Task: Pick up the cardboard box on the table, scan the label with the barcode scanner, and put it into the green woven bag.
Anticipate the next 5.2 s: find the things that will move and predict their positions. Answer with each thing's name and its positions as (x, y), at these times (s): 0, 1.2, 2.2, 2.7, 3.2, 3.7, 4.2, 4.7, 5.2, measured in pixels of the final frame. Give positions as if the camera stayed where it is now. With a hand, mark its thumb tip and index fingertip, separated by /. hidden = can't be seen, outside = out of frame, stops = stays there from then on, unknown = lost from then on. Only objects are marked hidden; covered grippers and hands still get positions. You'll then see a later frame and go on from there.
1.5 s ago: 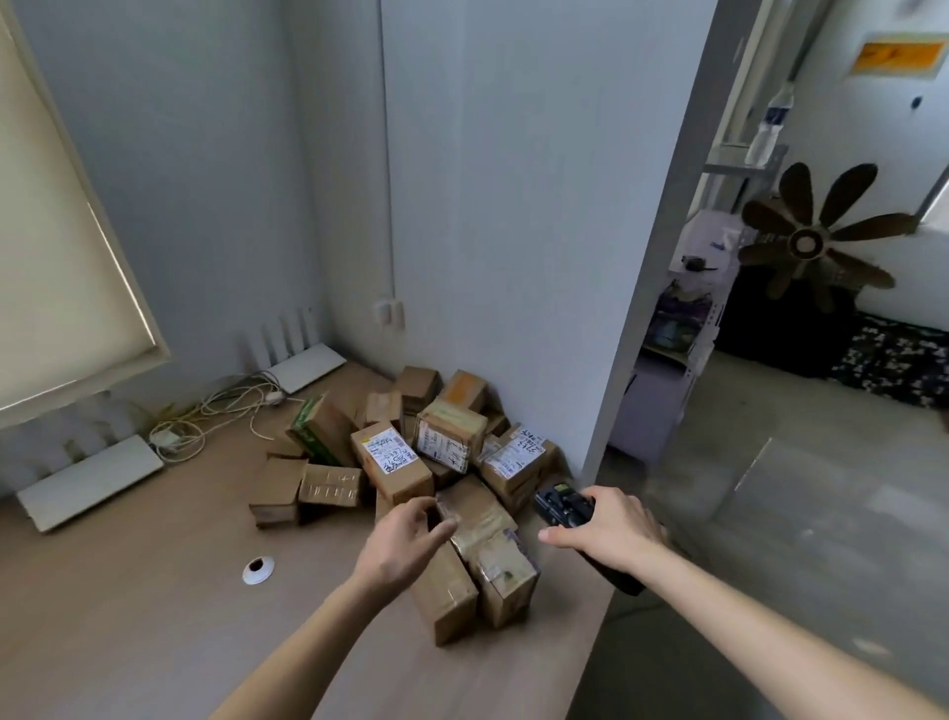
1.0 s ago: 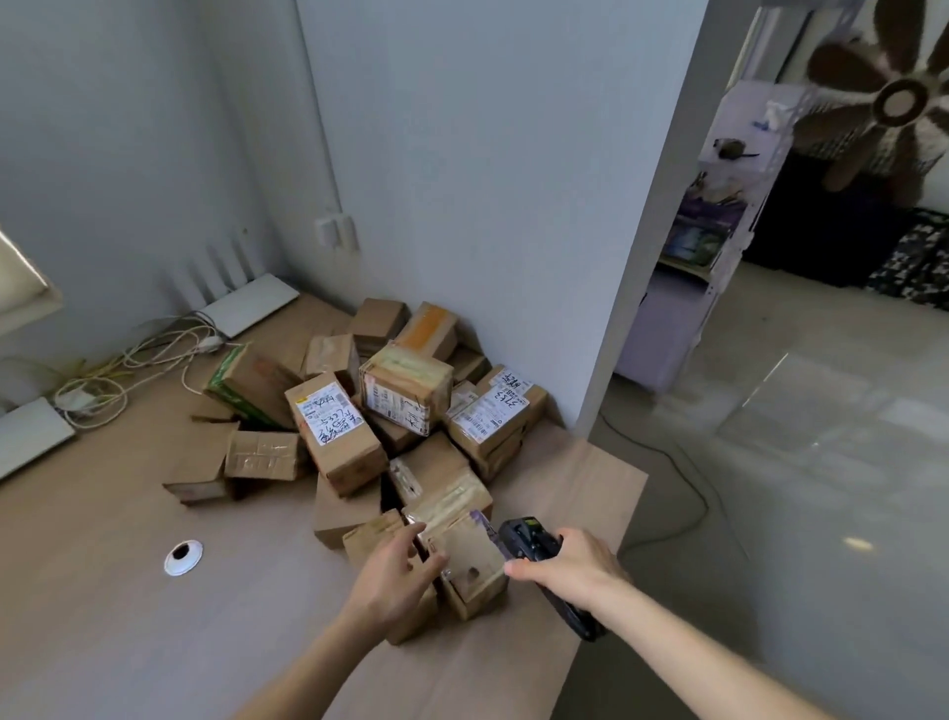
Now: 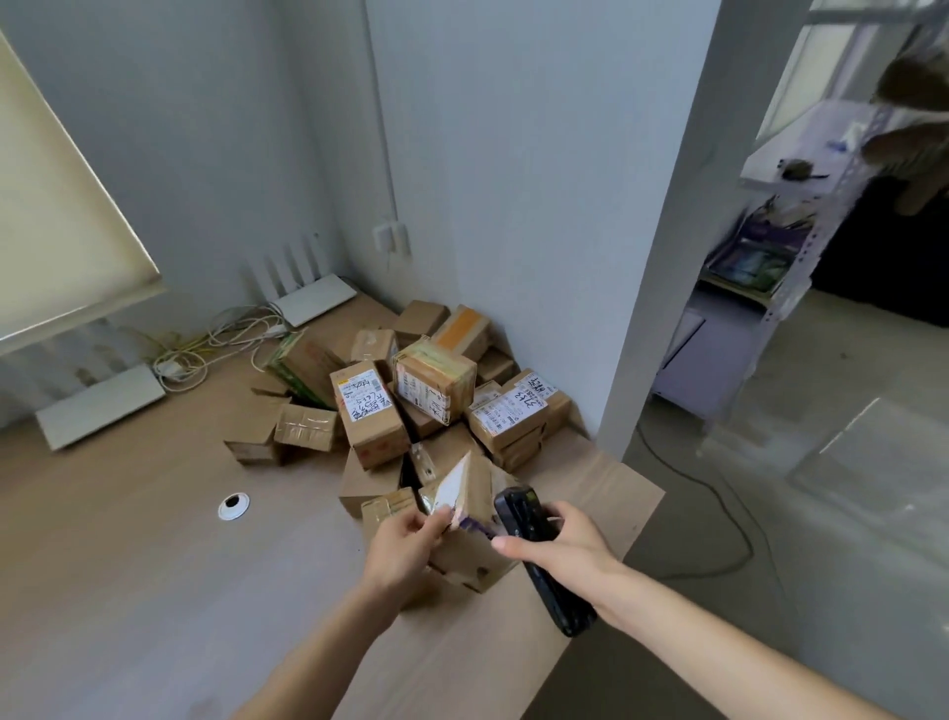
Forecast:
black barcode scanner: (541, 557) outside outside outside hidden hidden hidden hidden hidden
small taped cardboard box with torn label: (472, 520) outside outside outside hidden hidden hidden hidden hidden
left hand: (452, 504)/(440, 539) outside unknown
right hand: (494, 538)/(529, 504) outside/(99, 584) outside unknown

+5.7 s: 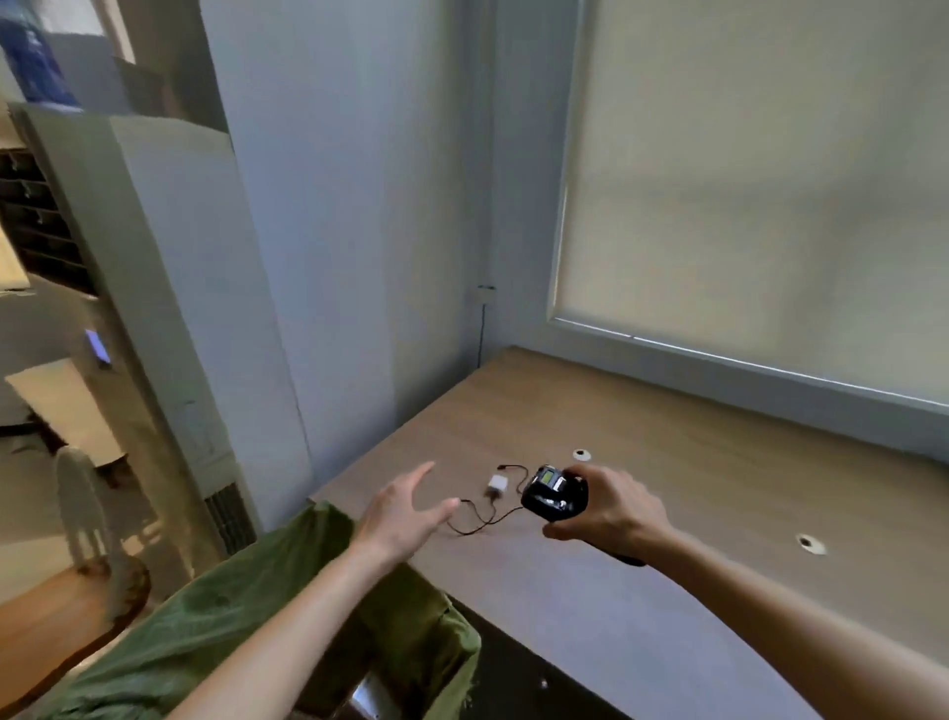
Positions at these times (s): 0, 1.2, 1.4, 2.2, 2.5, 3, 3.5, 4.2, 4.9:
black barcode scanner: (566, 502) hidden hidden hidden hidden outside hidden outside outside

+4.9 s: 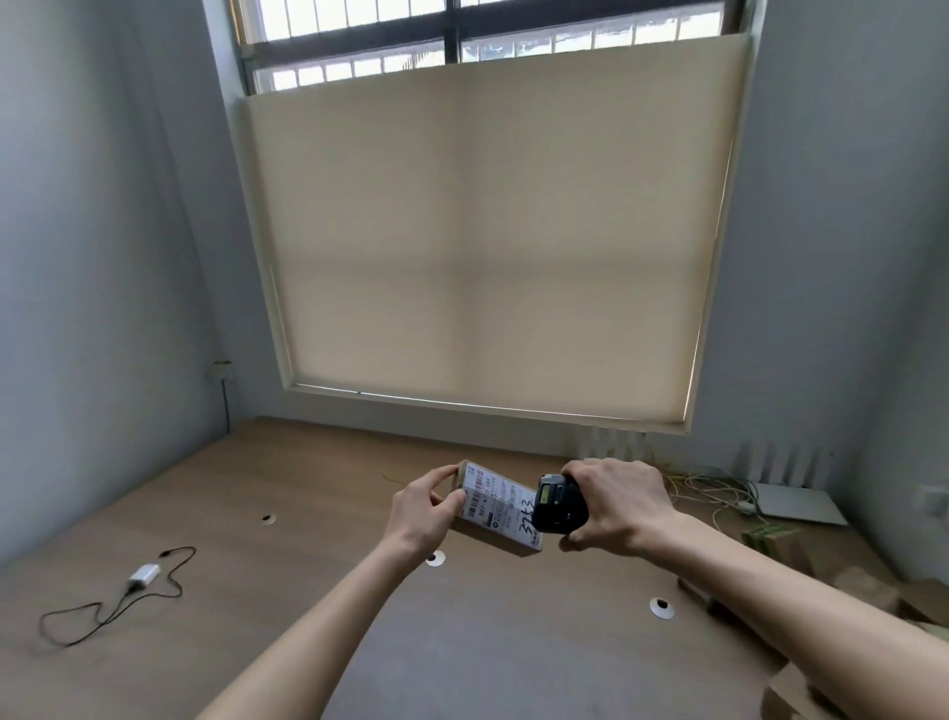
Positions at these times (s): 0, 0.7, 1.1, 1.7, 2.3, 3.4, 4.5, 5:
black barcode scanner: (564, 506) (437, 536) (153, 575) outside outside (73, 560) outside outside
flat cardboard box with white label: (498, 508) (358, 527) (63, 594) outside outside hidden hidden hidden
left hand: (463, 489)/(459, 463) (322, 534)/(313, 498) (17, 635)/outside outside outside outside/(25, 517) (821, 690)/(794, 639) (896, 622)/(871, 597)
right hand: (557, 539)/(566, 481) (400, 563)/(430, 523) (93, 611)/(143, 567) outside outside (16, 579)/(99, 535) outside outside

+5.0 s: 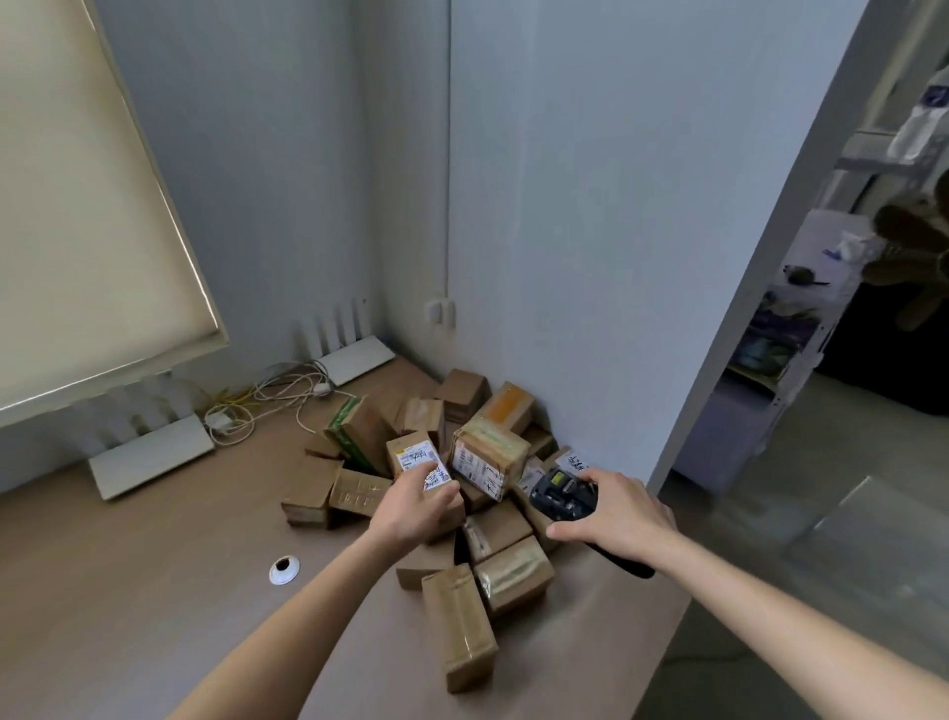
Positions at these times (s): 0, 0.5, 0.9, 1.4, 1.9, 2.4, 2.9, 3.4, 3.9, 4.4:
black barcode scanner: (578, 509) (527, 464) (540, 442) (538, 423) (490, 478) (423, 534) (416, 560) outside hidden hidden
cardboard box with yellowish tape and white label: (489, 456) (489, 456) (490, 445) (472, 431) (403, 506) (289, 579) (252, 651) outside hidden hidden
left hand: (458, 479)/(434, 460) (469, 433)/(447, 423) (464, 426)/(465, 414) (441, 414)/(435, 386) (350, 476)/(339, 437) (202, 547)/(200, 483) (149, 622)/(140, 541) outside unknown
right hand: (535, 530)/(568, 473) (507, 478)/(524, 449) (518, 451)/(528, 427) (512, 424)/(520, 400) (465, 537)/(472, 444) (419, 596)/(411, 491) (411, 628)/(391, 508) outside unknown

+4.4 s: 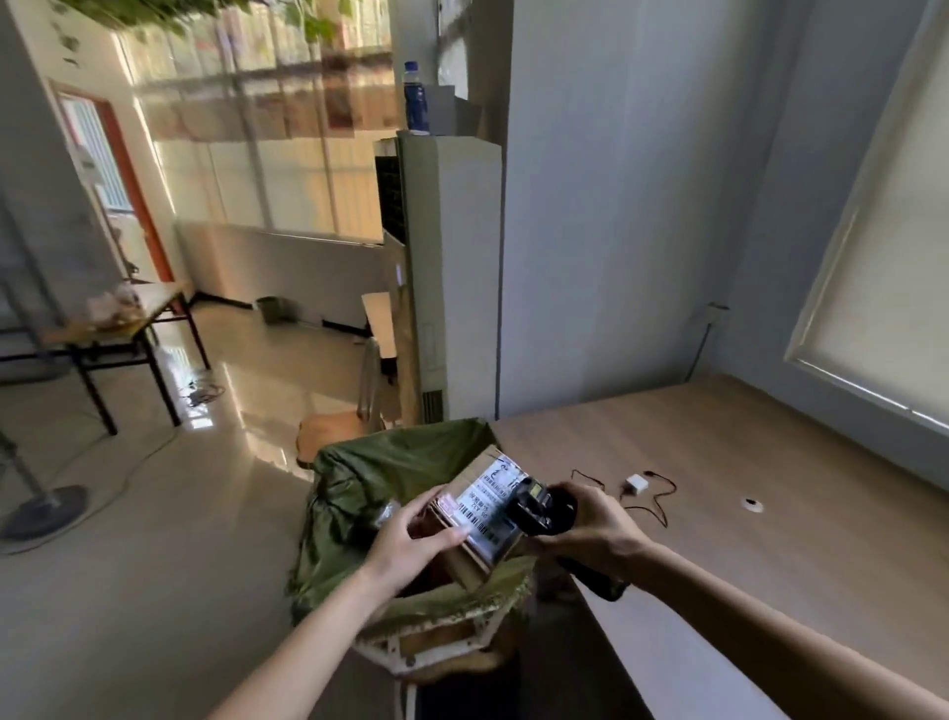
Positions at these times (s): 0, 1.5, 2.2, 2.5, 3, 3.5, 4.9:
black barcode scanner: (558, 527) (530, 442) outside hidden hidden hidden hidden
cardboard box with yellowish tape and white label: (480, 514) (422, 464) hidden hidden hidden hidden hidden
left hand: (466, 539)/(450, 493) (479, 417)/(479, 407) outside unknown
right hand: (525, 554)/(539, 506) (501, 448)/(533, 428) outside unknown

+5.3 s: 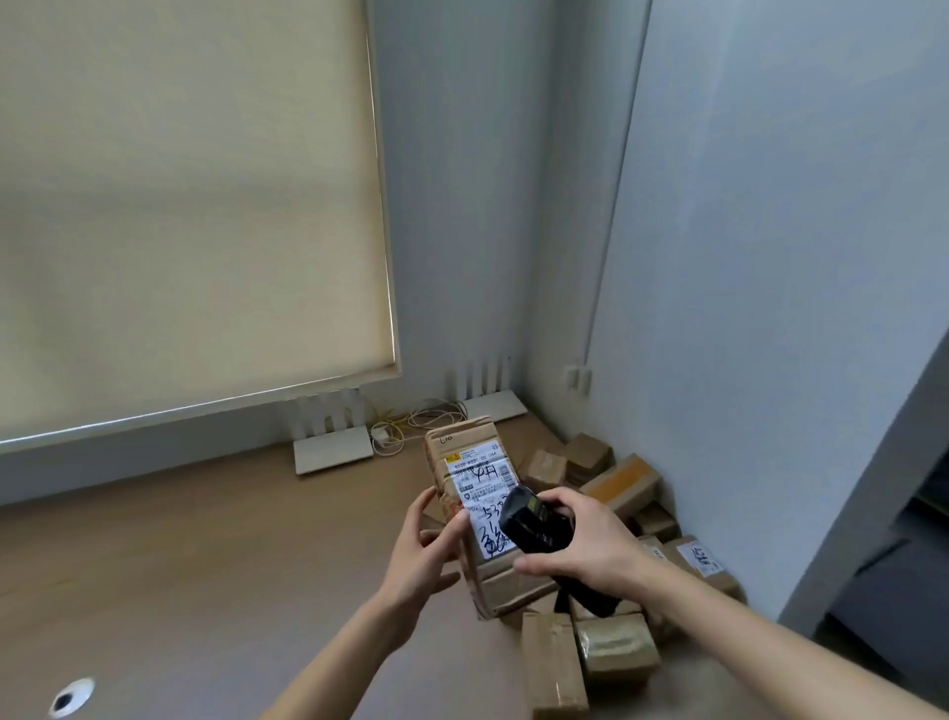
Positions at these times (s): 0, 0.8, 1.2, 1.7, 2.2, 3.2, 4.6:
black barcode scanner: (552, 540) (568, 529) (575, 524) (565, 528) (432, 581) hidden hidden
long cardboard box with handwritten label: (489, 514) (421, 533) (415, 533) (402, 539) (277, 588) hidden hidden
left hand: (475, 516)/(444, 487) (406, 520)/(383, 483) (409, 517)/(382, 485) (393, 532)/(366, 499) (199, 645)/(140, 596) unknown
right hand: (512, 569)/(530, 502) (570, 572)/(556, 484) (582, 559)/(566, 480) (575, 564)/(556, 487) (411, 663)/(412, 538) unknown

